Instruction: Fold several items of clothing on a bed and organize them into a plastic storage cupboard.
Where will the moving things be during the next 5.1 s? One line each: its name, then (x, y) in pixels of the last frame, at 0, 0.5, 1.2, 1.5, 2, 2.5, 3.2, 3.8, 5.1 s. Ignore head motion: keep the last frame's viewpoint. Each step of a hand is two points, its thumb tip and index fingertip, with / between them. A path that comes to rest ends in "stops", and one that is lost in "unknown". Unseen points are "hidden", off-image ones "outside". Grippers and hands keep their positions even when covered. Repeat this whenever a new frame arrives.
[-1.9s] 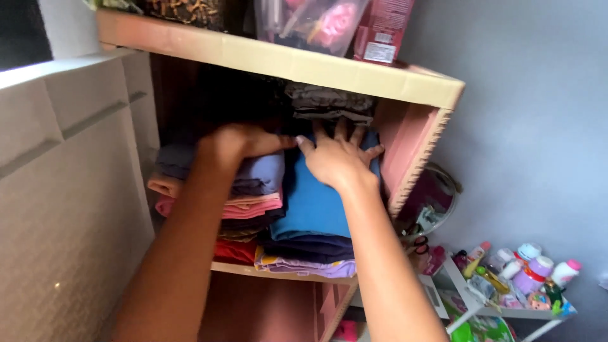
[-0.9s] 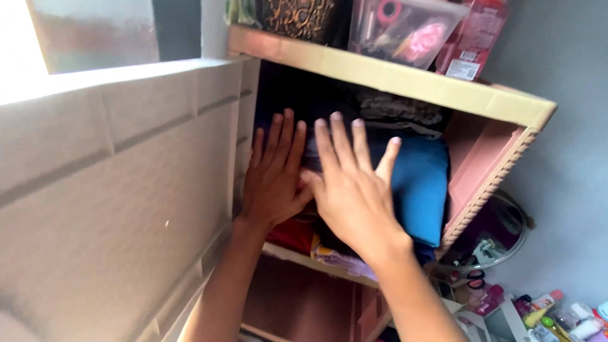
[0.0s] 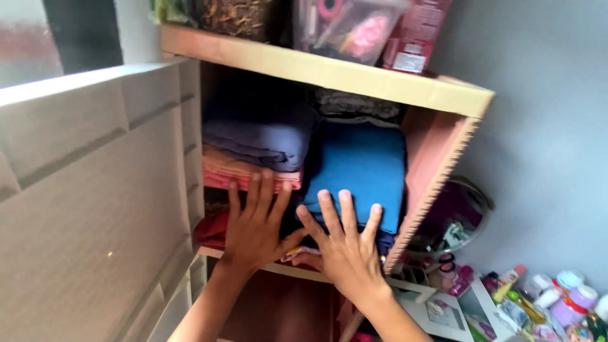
left hand: (307, 232)/(289, 183) (322, 124)/(290, 115) (330, 151)/(303, 100) (397, 212)/(363, 134) outside outside outside unknown
right hand: (292, 259)/(300, 211) (314, 136)/(327, 117) (305, 175)/(321, 142) (346, 209)/(346, 170) outside outside unknown

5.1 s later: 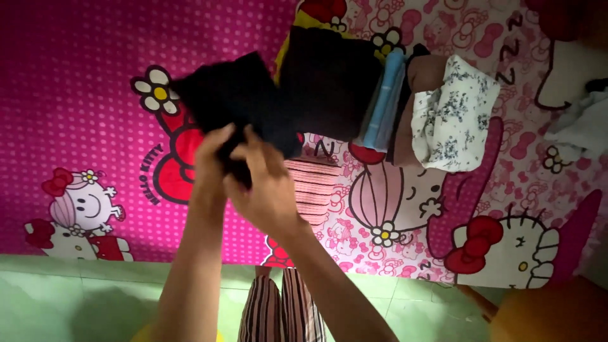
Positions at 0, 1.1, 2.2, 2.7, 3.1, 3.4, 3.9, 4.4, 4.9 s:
small black folded garment: (237, 109) (302, 182) (300, 192) stops
dark charcoal garment: (328, 84) (328, 84) (328, 86) (333, 102) (301, 190) (319, 219) (408, 273) (408, 231) (389, 230)
left hand: (238, 131)/(251, 128) (314, 208)/(310, 184) (290, 112)/(279, 119) (313, 151)/(308, 124) (289, 184)/(275, 164) (323, 223)/(318, 196) (395, 278)/(404, 259) (353, 202)/(347, 184) (359, 223)/(346, 202)
right hand: (239, 176)/(242, 151) (325, 191)/(339, 175) (349, 104)/(364, 102) (371, 130)/(355, 129) (333, 215)/(342, 185) (348, 211)/(333, 197) (446, 253)/(410, 233) (474, 259)/(465, 253) (469, 253)/(484, 257)

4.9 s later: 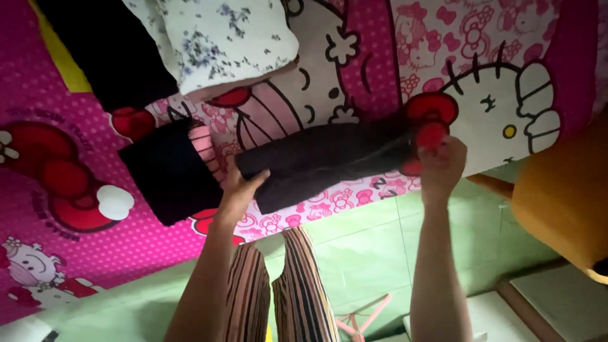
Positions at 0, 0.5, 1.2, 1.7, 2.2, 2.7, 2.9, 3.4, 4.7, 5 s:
small black folded garment: (171, 172) (171, 172) (171, 172) (171, 172) (165, 177) (265, 203) (348, 183) (329, 168) (329, 168) hidden
dark charcoal garment: (325, 161) (322, 153) (321, 157) (333, 155) (344, 157) (344, 157) hidden hidden hidden hidden
pink striped folded garment: (204, 147) (204, 147) (204, 147) (204, 147) (204, 147) (204, 147) (204, 147) (204, 147) (338, 186) (343, 168)
left hand: (273, 172)/(256, 155) (268, 179)/(238, 163) (300, 218)/(285, 185) (318, 204)/(320, 170) (161, 183)/(137, 184) (267, 219)/(257, 166) (319, 182)/(325, 144) (222, 159)/(198, 141) (333, 179)/(343, 146) (343, 152)/(337, 122)
right hand: (414, 149)/(434, 145) (377, 146)/(375, 141) (353, 160)/(317, 150) (352, 158)/(375, 136) (208, 186)/(222, 176) (289, 207)/(289, 186) (329, 191)/(336, 181) (330, 193)/(344, 202) (356, 197)/(338, 178) (341, 177)/(356, 172)

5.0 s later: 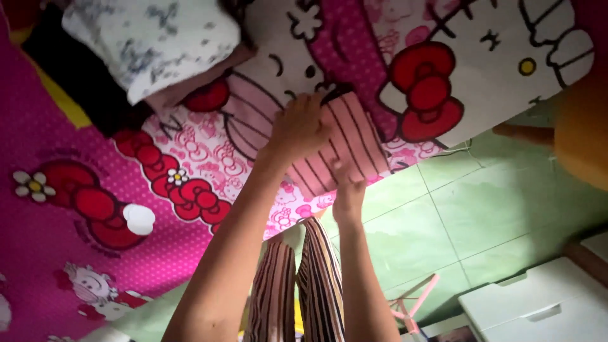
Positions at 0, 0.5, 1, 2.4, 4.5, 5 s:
pink striped folded garment: (340, 144) (332, 185) (487, 315) outside hidden hidden
left hand: (336, 128)/(326, 97) (343, 184)/(322, 136) (511, 313)/(496, 257) unknown
right hand: (337, 154)/(357, 147) (355, 188)/(344, 182) outside/(488, 305) outside unknown

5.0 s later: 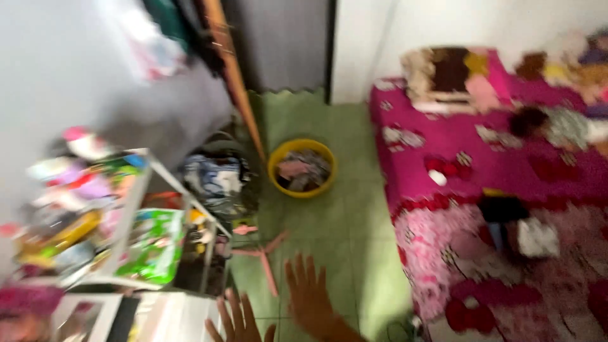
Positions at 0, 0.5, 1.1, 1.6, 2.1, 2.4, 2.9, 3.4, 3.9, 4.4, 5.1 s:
clothes stack with white floral top: (537, 237) (537, 237) (537, 237) (537, 237) (539, 242) (547, 243) (546, 258) (540, 251) (556, 225) (556, 233) outside
left hand: (274, 322)/(241, 293) (362, 241)/(356, 204) (423, 205)/(446, 172) (504, 217)/(507, 202) (492, 225)/(491, 229) (488, 231)/(490, 237) (512, 246)/(504, 251) (519, 240)/(501, 251) (552, 228)/(558, 229) outside/(560, 251) outside
right hand: (287, 302)/(287, 262) (381, 243)/(404, 209) (451, 214)/(484, 210) (527, 242)/(552, 257) (500, 240)/(524, 235) (515, 247)/(538, 241) (530, 261)/(543, 257) (524, 243)/(537, 238) outside (550, 274)/(549, 299) outside

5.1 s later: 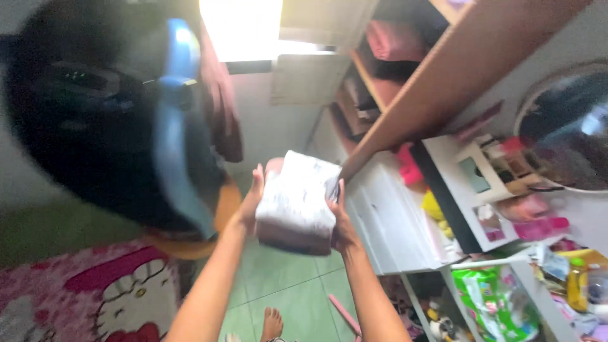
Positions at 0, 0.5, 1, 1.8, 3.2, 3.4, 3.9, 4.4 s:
clothes stack with white floral top: (298, 198) (350, 100) (383, 55) (405, 71) (405, 74) (423, 74) (411, 79) (413, 73)
left hand: (262, 168)/(267, 164) (344, 74)/(339, 93) (376, 56)/(370, 69) (414, 61)/(417, 64) (432, 49)/(433, 52) (432, 60)/(445, 67) (404, 64)/(422, 43) (381, 74)/(392, 52)
right hand: (325, 201)/(342, 181) (376, 87)/(373, 101) (385, 47)/(427, 48) (432, 87)/(428, 90) (425, 67)/(444, 59) (410, 65)/(436, 62) (416, 59)/(438, 57) (386, 82)/(387, 54)

